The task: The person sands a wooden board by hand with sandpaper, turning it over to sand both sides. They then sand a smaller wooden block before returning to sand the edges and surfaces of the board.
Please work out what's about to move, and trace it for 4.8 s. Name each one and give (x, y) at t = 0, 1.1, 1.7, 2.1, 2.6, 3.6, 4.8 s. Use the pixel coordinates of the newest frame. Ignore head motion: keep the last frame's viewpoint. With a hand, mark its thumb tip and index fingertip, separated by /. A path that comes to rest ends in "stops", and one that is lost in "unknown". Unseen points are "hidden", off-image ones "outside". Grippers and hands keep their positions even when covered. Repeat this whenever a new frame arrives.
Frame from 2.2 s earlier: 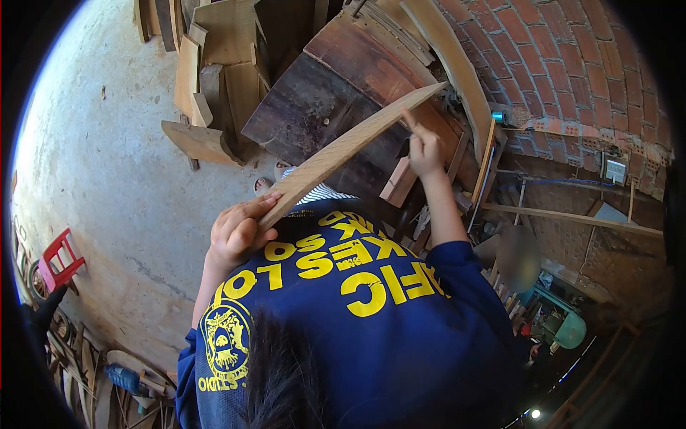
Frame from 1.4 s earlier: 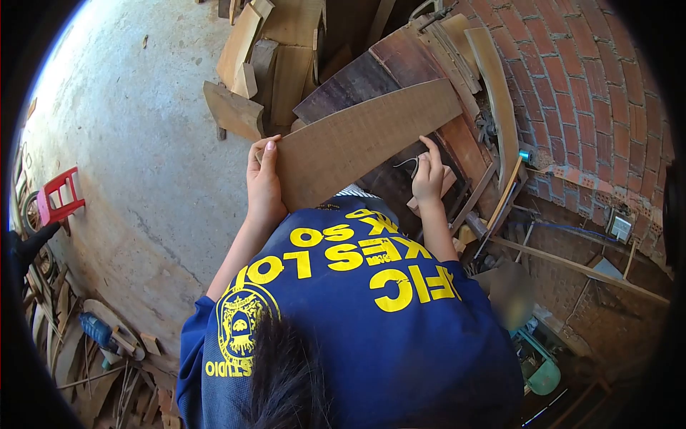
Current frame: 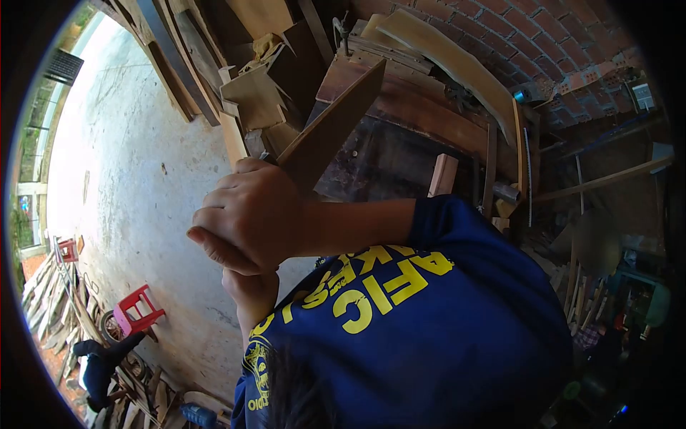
long flat wooden board: (322, 137) (348, 52) (306, 100) (284, 108) (329, 102) (331, 122) (333, 130)
left hand: (258, 243)/(247, 232) (254, 120)/(219, 110) (210, 166)/(188, 157) (191, 176)/(164, 170) (214, 179)/(194, 181) (250, 199)/(234, 191) (247, 191)/(239, 197)
right hand: (198, 238)/(216, 230) (251, 21)/(257, 51) (359, 38)/(360, 48) (311, 42)/(314, 59) (313, 65)/(322, 79) (340, 77)/(343, 100) (412, 56)/(410, 67)

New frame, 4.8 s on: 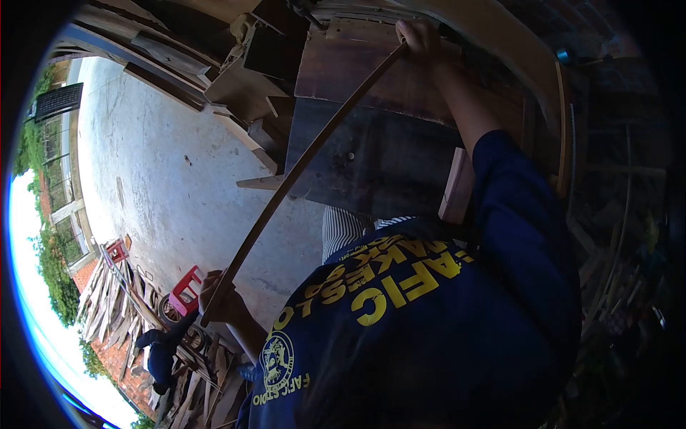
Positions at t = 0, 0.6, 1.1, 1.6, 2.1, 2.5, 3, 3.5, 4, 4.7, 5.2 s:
long flat wooden board: (300, 163) (277, 172) (315, 124) (294, 151) (272, 187) (316, 162) (316, 164) (363, 164) (333, 210) (335, 185) (334, 154)
dark sandpaper piece: hidden hidden (313, 110) hidden hidden hidden hidden (365, 182) (415, 160) (447, 146) (475, 177)
left hand: (219, 274)/(215, 278) (222, 289)/(210, 288) (219, 303)/(206, 302) (210, 276)/(212, 275) (207, 275)/(193, 267) (227, 246)/(223, 239) (206, 285)/(197, 279) (218, 290)/(203, 276) (229, 310)/(215, 297) (233, 260)/(230, 250) (295, 253)/(287, 243)
right hand: (398, 24)/(401, 36) (279, 118)/(296, 122) (228, 189)/(252, 187) (352, 27)/(362, 42) (236, 149)/(249, 137) (319, 97)/(330, 92) (353, 92)/(359, 89) (299, 268)/(315, 247) (347, 203)/(353, 195) (472, 131)/(456, 134) (499, 161)/(491, 161)

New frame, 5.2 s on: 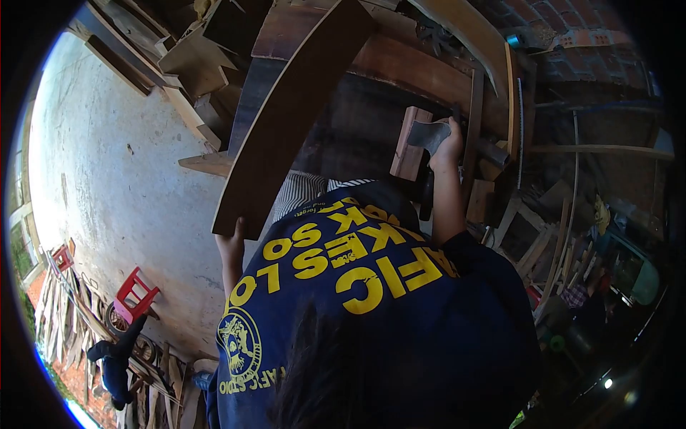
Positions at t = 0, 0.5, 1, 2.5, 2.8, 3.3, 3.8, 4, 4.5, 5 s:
long flat wooden board: (284, 113) (286, 119) (299, 124) (310, 117) (306, 122) (305, 122) (307, 121) (307, 120) (308, 120) (270, 157)
dark sandpaper piece: (428, 135) (426, 135) (428, 136) (437, 155) (412, 154) (407, 148) (407, 151) (405, 158) stops
left hand: (240, 219)/(231, 210) (239, 219)/(220, 204) (237, 216)/(238, 199) (259, 213)/(253, 198) (244, 203)/(246, 197) (240, 204)/(243, 197) (239, 205)/(241, 199) (243, 203)/(246, 197) (244, 200)/(246, 197) outside
right hand: (451, 119)/(442, 119) (450, 117)/(439, 120) (449, 117)/(440, 120) (436, 161)/(451, 149) (404, 160)/(419, 138) (382, 155)/(402, 131) (396, 162)/(417, 144) (387, 169)/(401, 143) stops

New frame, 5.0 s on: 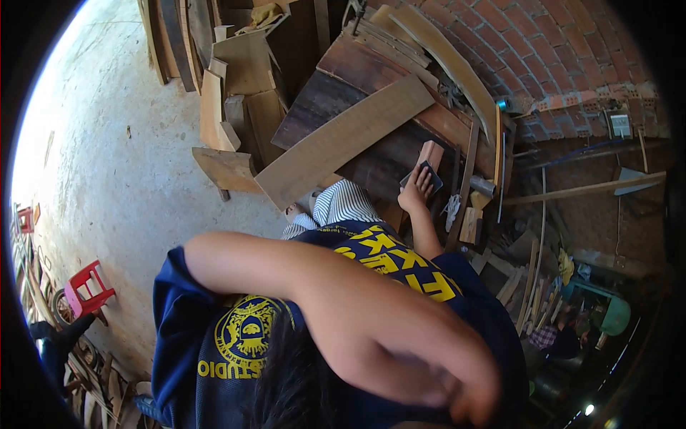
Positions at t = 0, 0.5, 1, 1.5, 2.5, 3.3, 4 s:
long flat wooden board: (343, 137) (343, 137) (343, 137) (343, 137) (351, 131) stops
dark sandpaper piece: (421, 180) (421, 180) (420, 180) (421, 179) (405, 153) (418, 88) (413, 89)
left hand: (431, 400)/(458, 415) (473, 428)/outside (451, 425)/outside (439, 428)/outside (337, 178)/(319, 133) (340, 175)/(319, 131) (337, 174)/(311, 130)
right hand: (402, 189)/(421, 165) (404, 190)/(420, 165) (401, 191)/(420, 165) (398, 193)/(420, 165) (395, 168)/(404, 143) (397, 87)/(418, 76) (394, 87)/(411, 75)

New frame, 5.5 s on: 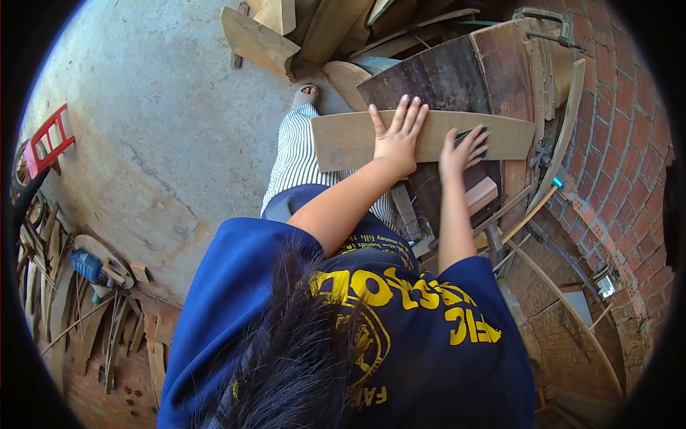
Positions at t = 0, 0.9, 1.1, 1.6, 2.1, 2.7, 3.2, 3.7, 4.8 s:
long flat wooden board: (427, 137) (430, 134) (431, 134) (432, 138) (432, 138) (431, 136) (436, 136) (445, 134) (442, 135)
dark sandpaper piece: (469, 144) (477, 135) hidden hidden hidden (478, 137) (485, 145) (450, 142) (492, 145)
left hand: (409, 154)/(423, 105) (415, 150)/(433, 109) (413, 151)/(432, 109) (413, 151)/(433, 107) (412, 155)/(431, 109) (412, 157)/(431, 109) (406, 170)/(435, 115) (386, 164)/(430, 117) (388, 164)/(434, 118)

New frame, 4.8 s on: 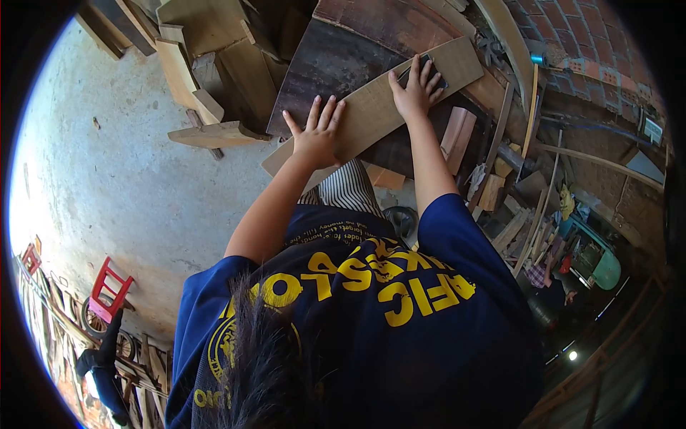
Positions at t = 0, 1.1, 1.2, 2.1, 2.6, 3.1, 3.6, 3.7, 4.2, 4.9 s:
dark sandpaper piece: (421, 78) (419, 78) (419, 79) (417, 81) (403, 92) (388, 105) (410, 90) (384, 106) (427, 83) hidden
left hand: (338, 167)/(341, 103) (338, 164)/(342, 103) (339, 164)/(342, 103) (338, 163)/(337, 98) (340, 162)/(331, 98) (337, 163)/(330, 98) (337, 163)/(332, 98) (337, 161)/(330, 99) (337, 161)/(331, 97) (341, 151)/(331, 97)

